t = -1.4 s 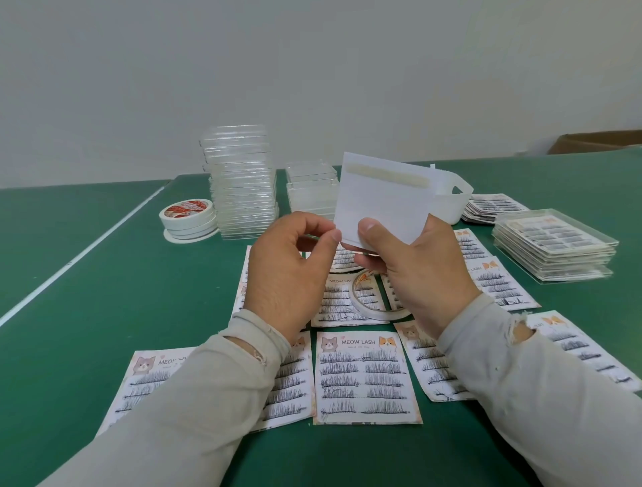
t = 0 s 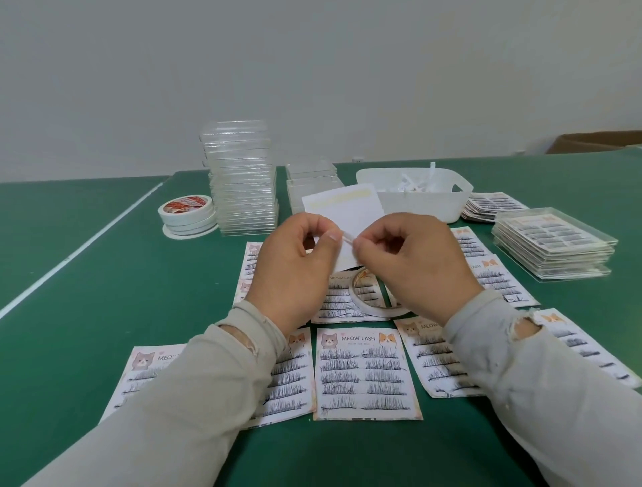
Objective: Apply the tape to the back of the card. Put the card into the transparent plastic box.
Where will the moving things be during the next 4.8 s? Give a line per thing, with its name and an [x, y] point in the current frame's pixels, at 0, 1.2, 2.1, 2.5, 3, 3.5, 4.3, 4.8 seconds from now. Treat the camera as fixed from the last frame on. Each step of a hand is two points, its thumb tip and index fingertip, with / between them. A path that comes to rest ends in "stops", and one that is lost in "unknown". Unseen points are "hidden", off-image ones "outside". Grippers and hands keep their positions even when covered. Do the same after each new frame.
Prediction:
false eyelash card with white back: [346, 221] [355, 212] [410, 181] [371, 198] [360, 223] [329, 208] [341, 201] [366, 175]
transparent hinged plastic box: [318, 188] [318, 188] [318, 188] [334, 234] [337, 241] [303, 235] [307, 235] [319, 244]
left hand: [331, 230]/[338, 232] [340, 239]/[346, 227] [301, 185]/[306, 172] [309, 235]/[327, 209] [332, 178]/[369, 208] [249, 190]/[320, 191] [258, 185]/[314, 192] [282, 184]/[321, 206]
right hand: [356, 243]/[360, 255] [334, 234]/[321, 235] [426, 205]/[423, 203] [386, 217]/[362, 217] [368, 227]/[335, 231] [360, 227]/[343, 230] [364, 225]/[349, 228] [392, 200]/[373, 201]

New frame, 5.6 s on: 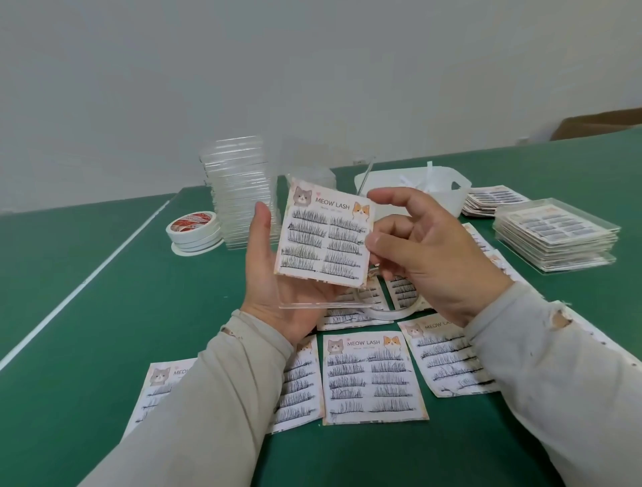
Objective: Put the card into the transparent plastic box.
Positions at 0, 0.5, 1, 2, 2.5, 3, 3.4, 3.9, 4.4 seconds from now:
false eyelash card with white back: [324, 234] [323, 252] [324, 264] [323, 273] [312, 290] [311, 266] [327, 263] [513, 170] [534, 208]
transparent hinged plastic box: [319, 273] [321, 270] [325, 273] [324, 273] [318, 269] [312, 265] [328, 263] [512, 169] [534, 208]
left hand: [270, 207]/[343, 211] [269, 202]/[312, 215] [273, 203]/[313, 221] [278, 203]/[338, 231] unknown
right hand: [366, 239]/[367, 198] [360, 251]/[356, 212] [356, 260]/[350, 224] [339, 279]/[337, 254] [332, 300]/[296, 279] [350, 251]/[329, 262] [336, 235]/[341, 249] [488, 196]/[523, 171] [507, 219]/[555, 204]

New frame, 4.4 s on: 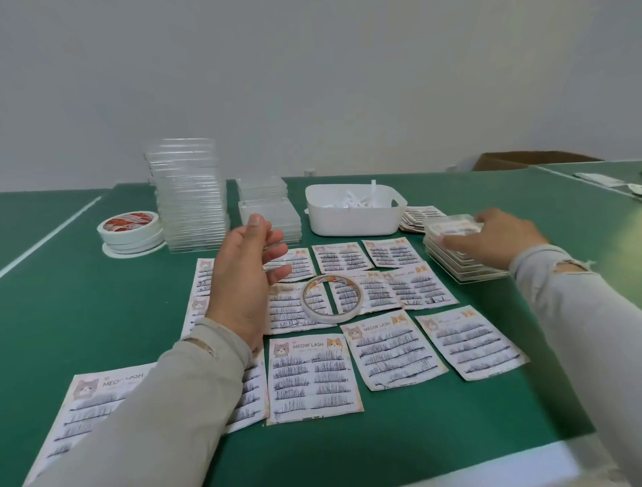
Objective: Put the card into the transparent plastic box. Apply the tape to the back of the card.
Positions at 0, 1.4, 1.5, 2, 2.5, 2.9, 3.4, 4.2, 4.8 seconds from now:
false eyelash card with white back: [454, 228] [466, 236] stops
transparent hinged plastic box: [454, 228] [468, 236] stops
false eyelash card with white back: [85, 412] [104, 430] [104, 428] [87, 377] [294, 260] [293, 266] [259, 239] [262, 237] [301, 244]
thin ring of double-sided tape: [332, 298] [332, 298] [332, 298] [332, 298] [332, 298] [332, 298] [331, 299] [334, 281] [339, 299]
left hand: [250, 215]/[271, 225] [165, 381]/[160, 367] [165, 373]/[157, 365] [153, 274]/[71, 323] [267, 207]/[277, 213] [279, 260]/[283, 233] [244, 241]/[233, 210] [239, 240]/[225, 191] [294, 274]/[282, 195]
right hand: [435, 236]/[471, 225] [307, 272]/[314, 284] [307, 272]/[313, 282] [304, 271]/[312, 284] [310, 260]/[324, 265] [320, 251]/[317, 246] [319, 277]/[322, 282] [335, 251]/[323, 251] [327, 261]/[320, 264]

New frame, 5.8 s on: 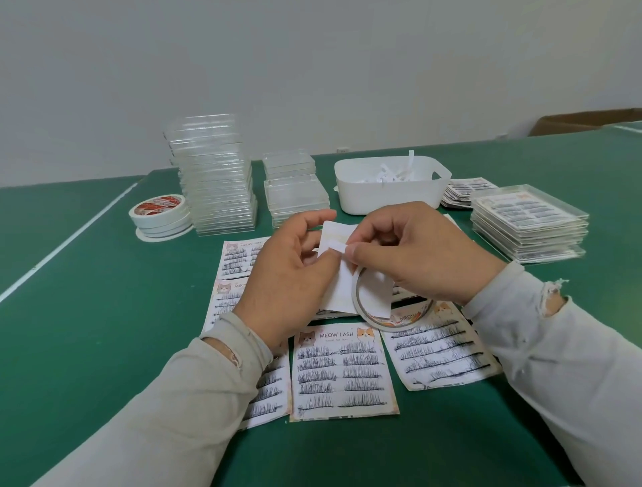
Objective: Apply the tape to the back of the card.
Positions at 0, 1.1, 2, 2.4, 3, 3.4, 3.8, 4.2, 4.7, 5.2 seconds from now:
false eyelash card with white back: [350, 271] [357, 273] [355, 276] [329, 250] [338, 250] [339, 252] [329, 252] [347, 274] [331, 260] [334, 267]
thin ring of double-sided tape: [393, 294] [399, 291] [400, 295] [408, 285] [410, 282] [411, 283] [406, 282] [399, 283] [394, 282] [394, 282]
left hand: [334, 251]/[338, 215] [344, 255]/[350, 216] [336, 242]/[350, 228] [297, 214]/[310, 195] [303, 218]/[314, 199] [305, 218]/[321, 200] [287, 221]/[298, 199] [339, 248]/[346, 207] [327, 233]/[336, 216] [339, 239]/[343, 227]
right hand: [348, 250]/[348, 259] [350, 241]/[362, 256] [343, 243]/[364, 259] [351, 224]/[361, 243] [358, 222]/[381, 240] [359, 222]/[384, 241] [364, 238]/[369, 244] [350, 247]/[357, 253] [347, 240]/[354, 233] [350, 240]/[355, 247]

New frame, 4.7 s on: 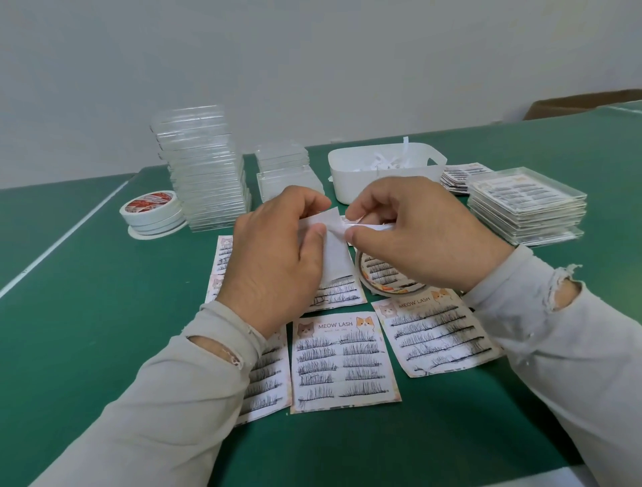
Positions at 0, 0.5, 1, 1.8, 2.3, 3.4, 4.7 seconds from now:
false eyelash card with white back: [327, 249] [330, 255] [328, 254] [320, 249] [350, 205] [340, 196] [336, 194]
thin ring of double-sided tape: [392, 269] [392, 269] [391, 272] [394, 291] [395, 258] [396, 269] [412, 272]
left hand: [321, 221]/[330, 203] [334, 227]/[338, 214] [339, 226]/[334, 230] [325, 210]/[333, 210] [303, 224]/[305, 215] [334, 220]/[339, 234] [332, 236]/[323, 192]
right hand: [343, 228]/[349, 220] [346, 227]/[351, 234] [341, 232]/[349, 241] [342, 251]/[347, 256] [370, 206]/[375, 215] [362, 222]/[347, 234] [362, 209]/[370, 227]

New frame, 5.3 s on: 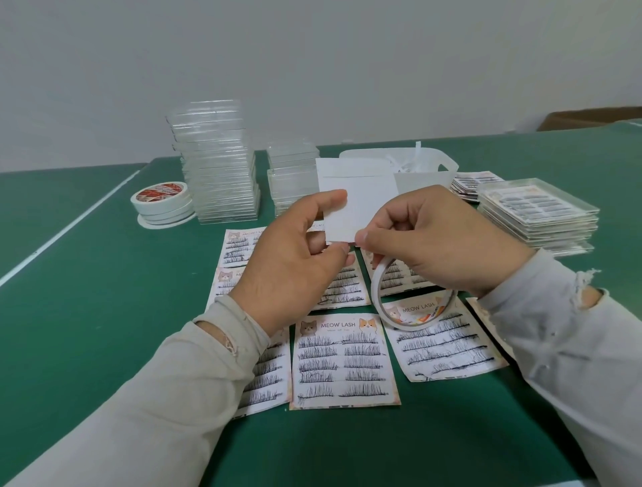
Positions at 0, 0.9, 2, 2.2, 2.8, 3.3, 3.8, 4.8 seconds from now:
false eyelash card with white back: [357, 200] [361, 200] [362, 203] [363, 203] [347, 189] [331, 189] [340, 189] [352, 181]
thin ring of double-sided tape: [413, 287] [416, 285] [412, 287] [412, 287] [411, 286] [422, 275] [427, 263] [412, 266]
left hand: [346, 246]/[351, 194] [351, 246]/[356, 192] [322, 231]/[351, 198] [345, 235]/[354, 203] [340, 225]/[360, 196] [326, 223]/[336, 192] [329, 223]/[344, 188] [338, 213]/[337, 182]
right hand: [354, 234]/[369, 252] [359, 230]/[379, 248] [357, 231]/[377, 250] [356, 232]/[376, 251] [356, 233]/[361, 246] [359, 223]/[389, 241] [370, 216]/[392, 232] [372, 219]/[377, 232]

